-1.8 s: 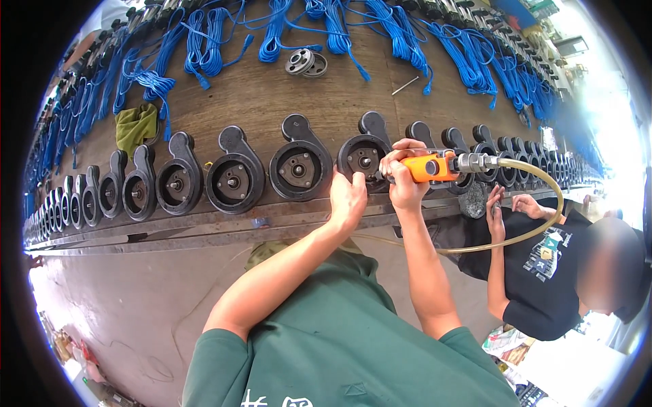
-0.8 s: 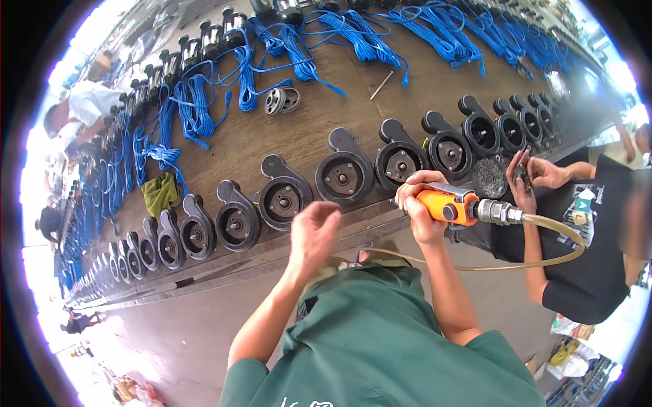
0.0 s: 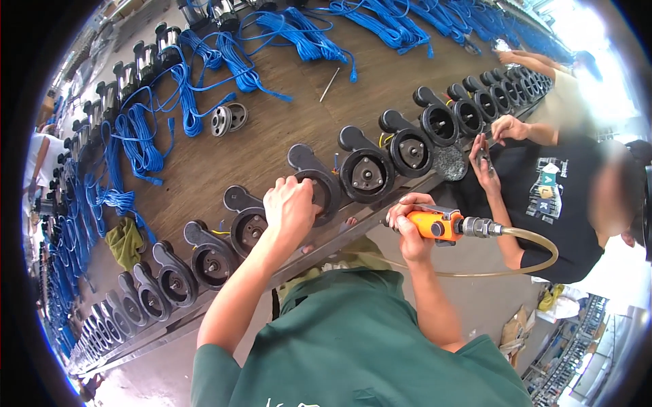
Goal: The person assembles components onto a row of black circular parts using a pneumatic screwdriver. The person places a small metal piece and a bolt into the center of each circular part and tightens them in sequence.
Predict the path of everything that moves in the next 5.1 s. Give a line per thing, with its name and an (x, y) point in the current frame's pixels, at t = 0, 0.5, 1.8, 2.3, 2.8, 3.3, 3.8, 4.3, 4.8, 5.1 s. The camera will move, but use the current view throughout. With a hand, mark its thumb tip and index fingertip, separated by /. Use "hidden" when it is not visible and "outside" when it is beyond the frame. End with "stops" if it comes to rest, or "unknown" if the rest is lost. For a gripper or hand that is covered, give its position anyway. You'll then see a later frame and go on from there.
orange pneumatic screwdriver: (436, 226) (457, 195) (434, 159) (424, 143) (417, 115) (390, 111) (417, 131) (415, 128) (407, 139) (412, 135)
left hand: (316, 210)/(307, 193) (361, 180)/(361, 158) (358, 189)/(356, 159) (358, 184)/(350, 169) (361, 172)/(350, 160) (352, 169)/(342, 158) (351, 169)/(343, 159) (353, 165)/(343, 153) (350, 161)/(343, 151) (355, 165)/(346, 155)
right hand: (399, 217)/(405, 201) (422, 189)/(426, 174) (396, 158)/(396, 157) (390, 146)/(390, 136) (386, 119)/(386, 108) (360, 122)/(362, 112) (384, 139)/(381, 125) (384, 138)/(382, 125) (374, 147)/(373, 134) (379, 145)/(376, 132)

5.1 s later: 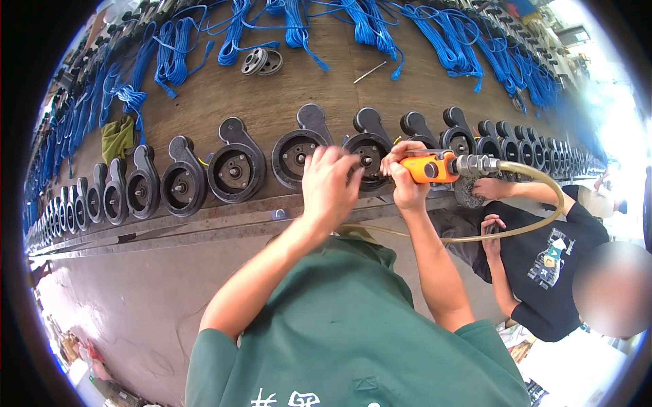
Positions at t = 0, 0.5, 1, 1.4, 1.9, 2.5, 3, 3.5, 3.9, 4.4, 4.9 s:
orange pneumatic screwdriver: (432, 168) (439, 145) (429, 130) (435, 135) (418, 138) (413, 140) (408, 141) (426, 155) (452, 169) (439, 162) (446, 120)
left hand: (360, 174)/(356, 161) (361, 174)/(359, 179) (362, 173)/(362, 178) (365, 172)/(359, 178) (366, 174)/(361, 180) (368, 176)/(361, 183) (372, 176)/(368, 180) (371, 178)/(366, 185) (371, 174)/(364, 184) (373, 170)/(367, 180) (387, 168)/(377, 175)
right hand: (393, 163)/(396, 149) (400, 137)/(404, 120) (389, 131)/(395, 121) (395, 133)/(394, 115) (375, 140)/(377, 123) (367, 145)/(372, 129) (365, 148)/(369, 134) (381, 154)/(382, 133) (410, 166)/(413, 148) (400, 163)/(401, 147) (411, 121)/(412, 106)

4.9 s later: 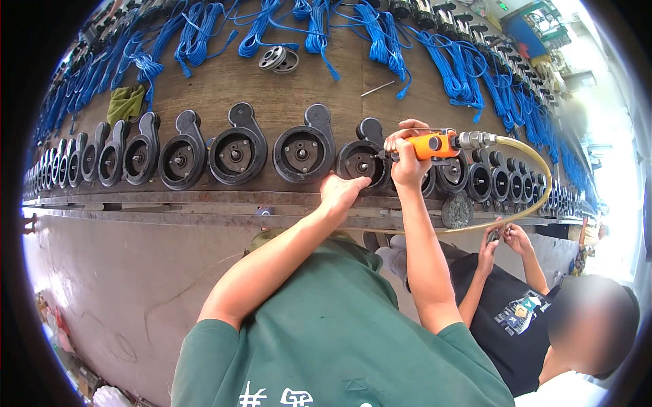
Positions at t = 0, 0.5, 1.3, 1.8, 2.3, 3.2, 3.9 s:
orange pneumatic screwdriver: (434, 144) (419, 143) (477, 226) (481, 217) (463, 195) (468, 171) (477, 187)
left hand: (368, 179)/(358, 184) (367, 177)/(357, 175) (400, 185)/(411, 169) (400, 191)/(405, 164) (397, 194)/(398, 171) (397, 194)/(395, 175) (403, 194)/(396, 176)
right hand: (399, 139)/(404, 124) (385, 140)/(389, 129) (456, 205)/(461, 201) (459, 198)/(463, 195) (439, 180)/(448, 173) (441, 158)/(450, 151) (447, 174)/(457, 164)

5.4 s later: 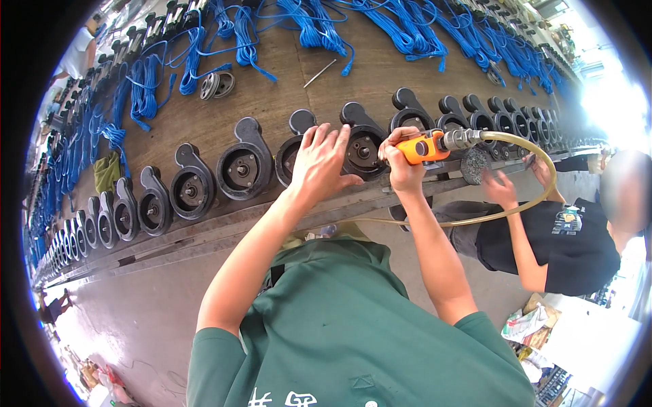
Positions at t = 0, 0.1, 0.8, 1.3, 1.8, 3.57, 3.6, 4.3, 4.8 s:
orange pneumatic screwdriver: (424, 149) (425, 146) (408, 123) (391, 125) (396, 119) (434, 135) (435, 135) (452, 158) (499, 158)
left hand: (359, 177)/(347, 130) (358, 179)/(341, 129) (358, 176)/(342, 129) (356, 177)/(343, 129) (358, 176)/(343, 126) (359, 175)/(343, 126) (360, 175)/(344, 126) (362, 173)/(344, 125) (404, 131)/(404, 113)
right hand: (386, 147)/(392, 135) (389, 144)/(393, 133) (366, 123)/(372, 109) (352, 134)/(362, 116) (357, 126)/(362, 111) (399, 133)/(401, 124) (400, 133)/(401, 123) (414, 142)/(417, 133) (468, 136)/(473, 125)

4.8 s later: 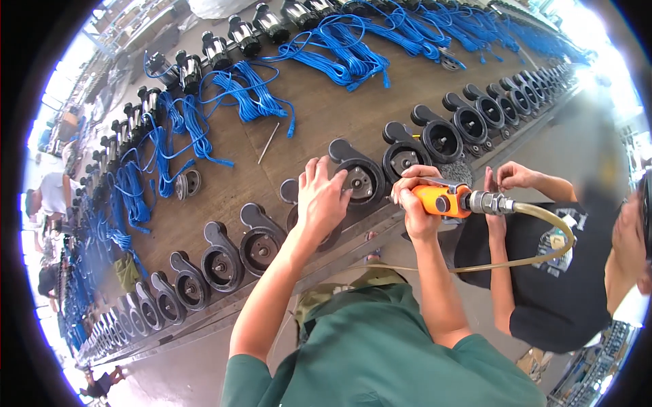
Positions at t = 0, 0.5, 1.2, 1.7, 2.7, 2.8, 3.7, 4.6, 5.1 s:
orange pneumatic screwdriver: (444, 200) (451, 172) (416, 152) (415, 147) (401, 136) (397, 136) (419, 159) (417, 160) (408, 160)
left hand: (348, 191)/(344, 172) (353, 197)/(351, 168) (359, 200)/(348, 175) (361, 199)/(349, 186) stops
right hand: (401, 189)/(406, 173) (411, 171)/(410, 175) (378, 157)/(382, 142) (377, 153)/(380, 139) (369, 146)/(369, 134) (363, 147)/(366, 133) (385, 168)/(384, 154) (381, 170)/(377, 154) (376, 172)/(373, 157)

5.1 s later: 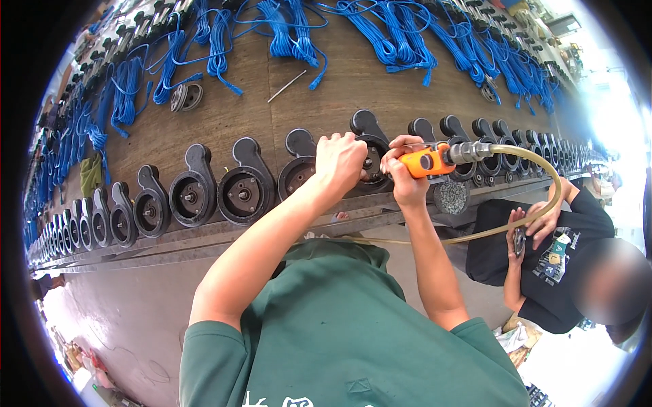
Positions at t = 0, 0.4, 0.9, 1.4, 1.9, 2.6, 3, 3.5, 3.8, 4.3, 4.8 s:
orange pneumatic screwdriver: (428, 162) (434, 173) (432, 174) (423, 170) (433, 135) (423, 113) (416, 102) (413, 127) (410, 125) (408, 123) (395, 143)
left hand: (362, 174)/(355, 160) (365, 174)/(355, 160) (374, 215)/(370, 204) (372, 179)/(363, 188) (371, 179)/(365, 186) (377, 169)/(370, 179) (371, 165)/(369, 176) (369, 168)/(370, 179) (370, 169)/(370, 179) (368, 172)/(368, 183) (364, 175)/(360, 183)
right hand: (391, 159)/(395, 144) (395, 167)/(400, 154) (392, 168)/(399, 155) (387, 167)/(389, 150) (397, 130)/(399, 119) (388, 116)/(389, 103) (380, 107)/(388, 93) (371, 129)/(375, 112) (370, 128)/(370, 114) (370, 126)/(369, 111) (354, 145)/(358, 131)

